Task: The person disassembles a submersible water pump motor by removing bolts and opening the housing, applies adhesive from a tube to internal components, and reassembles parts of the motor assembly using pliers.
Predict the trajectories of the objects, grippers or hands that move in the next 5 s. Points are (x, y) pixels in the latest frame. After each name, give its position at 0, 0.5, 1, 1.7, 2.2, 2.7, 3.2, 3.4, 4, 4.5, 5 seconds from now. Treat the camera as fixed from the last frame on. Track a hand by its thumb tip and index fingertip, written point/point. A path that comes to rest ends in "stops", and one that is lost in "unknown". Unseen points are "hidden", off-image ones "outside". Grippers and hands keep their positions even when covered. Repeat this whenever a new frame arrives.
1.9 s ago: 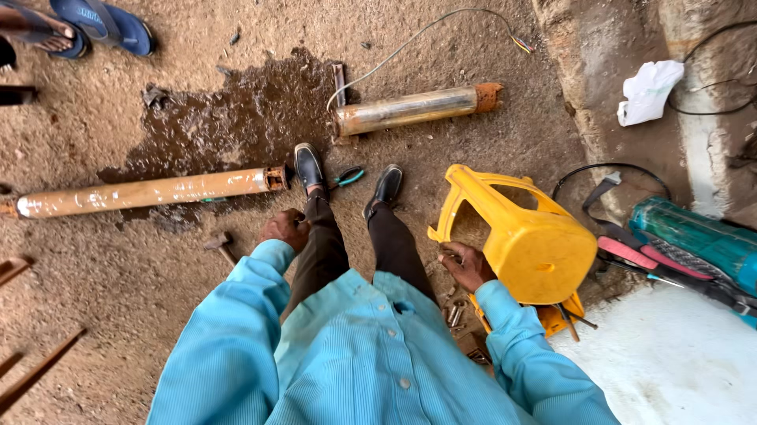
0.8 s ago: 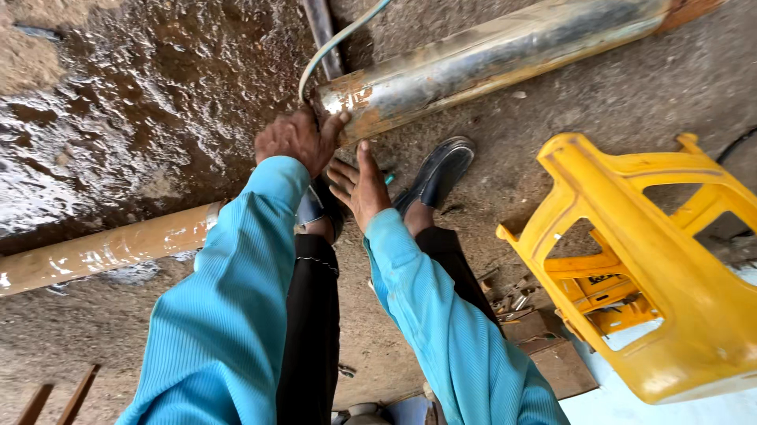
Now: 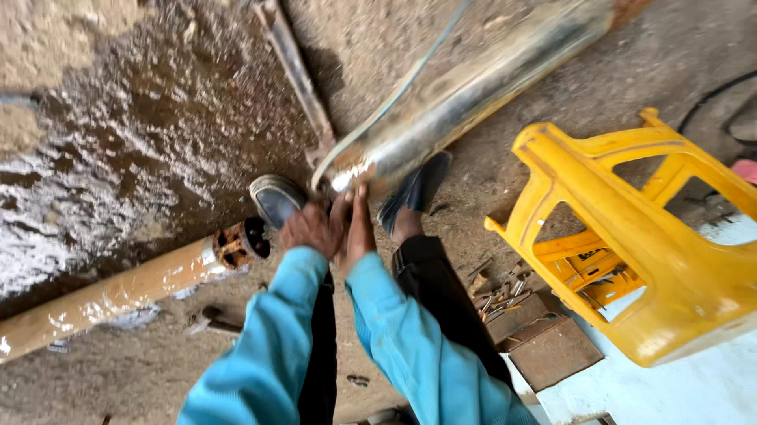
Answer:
rusty steel pump motor with cable: (473, 97) (512, 262) outside outside outside outside outside outside outside (741, 300) (734, 256)
left hand: (350, 192)/(330, 209) (355, 404)/(335, 398) outside outside outside outside outside outside outside outside outside
right hand: (367, 192)/(344, 187) (379, 387)/(359, 371) outside outside outside outside outside outside outside outside outside

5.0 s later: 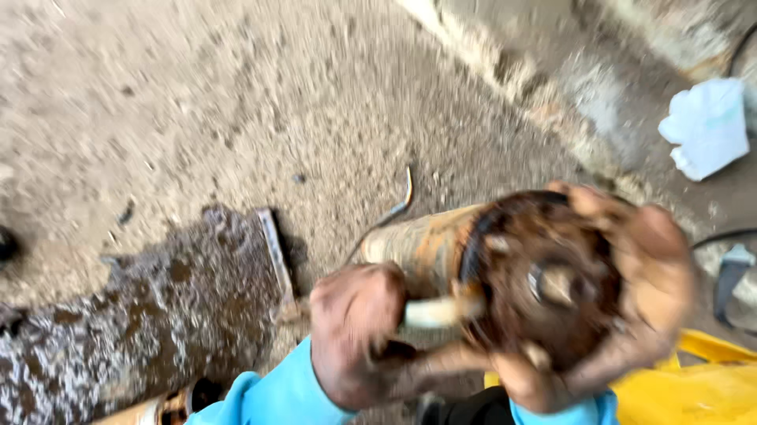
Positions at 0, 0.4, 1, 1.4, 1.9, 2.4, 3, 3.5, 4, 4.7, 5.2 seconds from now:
rusty steel pump motor with cable: (473, 260) (483, 376) outside (493, 412) (484, 372) (459, 374) (449, 374) (447, 368) (467, 397) (565, 352) (557, 346)
left hand: (479, 372)/(410, 316) (460, 402)/(430, 302) (445, 381)/(388, 361) (449, 325)/(435, 291) (535, 250)/(490, 222) (532, 258)/(502, 222) (535, 254)/(503, 202) (526, 253)/(504, 202) (556, 341)/(582, 249) (604, 331)/(597, 296) (601, 334)/(603, 294)
right hand: (506, 365)/(631, 233) (520, 379)/(668, 228) outside/(699, 238) (524, 397)/(691, 235) (589, 322)/(586, 257) (549, 307)/(539, 252) (549, 311)/(578, 255) (536, 296)/(554, 257) (655, 333)/(596, 268) (642, 316)/(585, 253) (654, 315)/(583, 263)

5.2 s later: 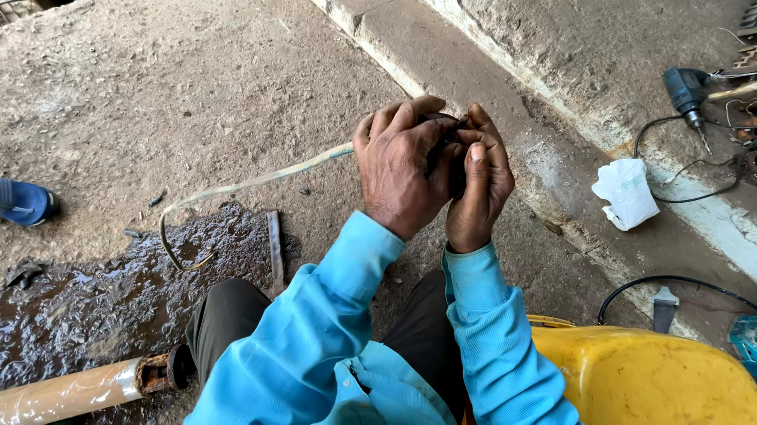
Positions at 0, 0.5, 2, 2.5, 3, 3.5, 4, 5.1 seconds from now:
rusty steel pump motor with cable: (444, 171) (435, 183) (401, 205) (406, 212) (451, 166) (431, 165) (402, 208) (421, 205)
left hand: (455, 146)/(456, 128) (458, 145)/(453, 126) (429, 133)/(442, 95) unknown
right hand: (482, 147)/(457, 134) (479, 147)/(456, 132) (481, 144)/(473, 120) (472, 160)/(462, 141) (494, 127)/(495, 147) (464, 116)/(442, 103) (498, 137)/(485, 99) (484, 151)/(485, 109)

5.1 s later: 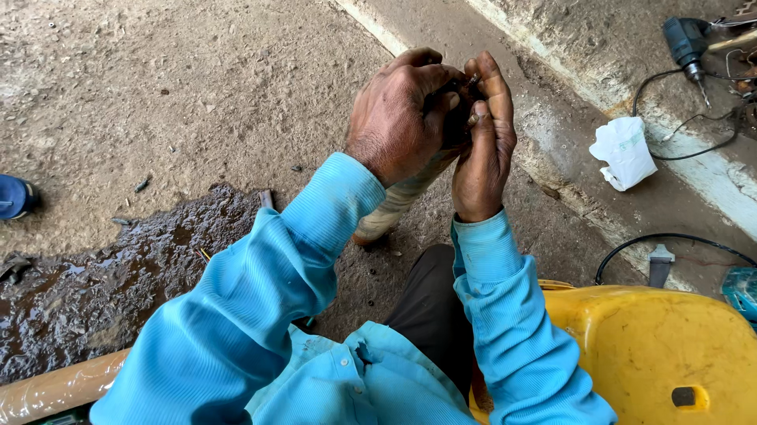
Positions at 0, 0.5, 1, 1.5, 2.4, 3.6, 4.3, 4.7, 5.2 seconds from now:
rusty steel pump motor with cable: (420, 171) (425, 168) (417, 175) (410, 150) (409, 141) (418, 145) (424, 164) (423, 170) (423, 173)
left hand: (443, 94)/(452, 76) (448, 94)/(451, 73) (453, 97)/(447, 72) (401, 194)/(378, 133) (397, 167)/(376, 123) (380, 154)/(367, 99) (457, 104)/(464, 75) (459, 102)/(468, 77) (461, 99)/(461, 77)
right hand: (486, 107)/(485, 61) (490, 107)/(486, 63) (488, 106)/(485, 63) (486, 102)/(472, 72) (460, 107)/(457, 79) (479, 102)/(470, 77) (494, 96)/(493, 55) (485, 105)/(474, 82) (485, 105)/(473, 80)

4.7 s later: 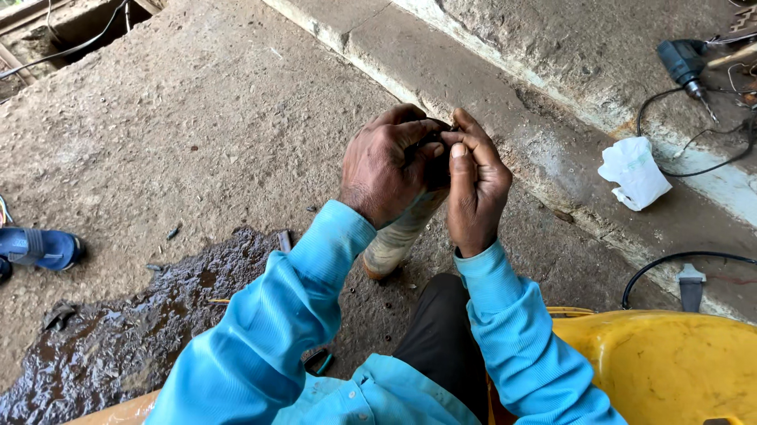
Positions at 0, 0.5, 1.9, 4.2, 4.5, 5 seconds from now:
rusty steel pump motor with cable: (414, 207) (417, 212) (415, 208) (373, 259) stops
left hand: (435, 147)/(442, 124) (438, 144)/(437, 125) (408, 143)/(408, 100) (157, 288)/(162, 284) (161, 352)/(154, 359) (198, 319)/(203, 311)
right hand: (460, 147)/(449, 128) (461, 147)/(449, 126) (543, 87)/(542, 80) unknown

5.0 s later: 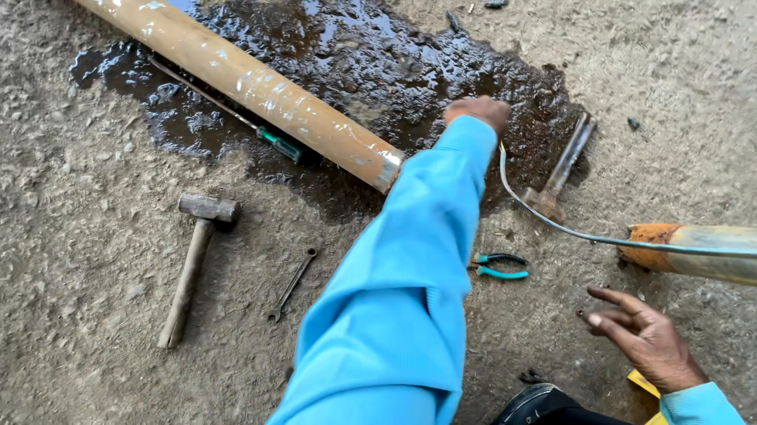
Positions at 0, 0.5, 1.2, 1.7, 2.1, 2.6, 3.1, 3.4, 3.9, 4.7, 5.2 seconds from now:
long tan pump pipe: (242, 80) (242, 80) (242, 80) (242, 80) (242, 80) (284, 76) (312, 60) (321, 55) (329, 58) (345, 48) (353, 49)
long green-handled screwdriver: (231, 112) (231, 112) (231, 112) (200, 133) (188, 153) (194, 185) stops
left hand: (492, 124)/(495, 121) (452, 99)/(452, 93) (281, 173)/(289, 146) (269, 192)/(263, 188) (259, 208)/(247, 209) (374, 162)/(388, 139) (399, 139)/(404, 103) (401, 148)/(413, 95) stops
right hand: (597, 321)/(594, 298) (544, 342)/(522, 304) (491, 263)/(476, 232) (405, 216)/(424, 207) (410, 208)/(426, 196) (410, 203)/(424, 198) (451, 142)/(444, 160) (463, 149)/(448, 160) (448, 157)/(448, 156) (445, 160)/(441, 158) (442, 158)/(436, 156)

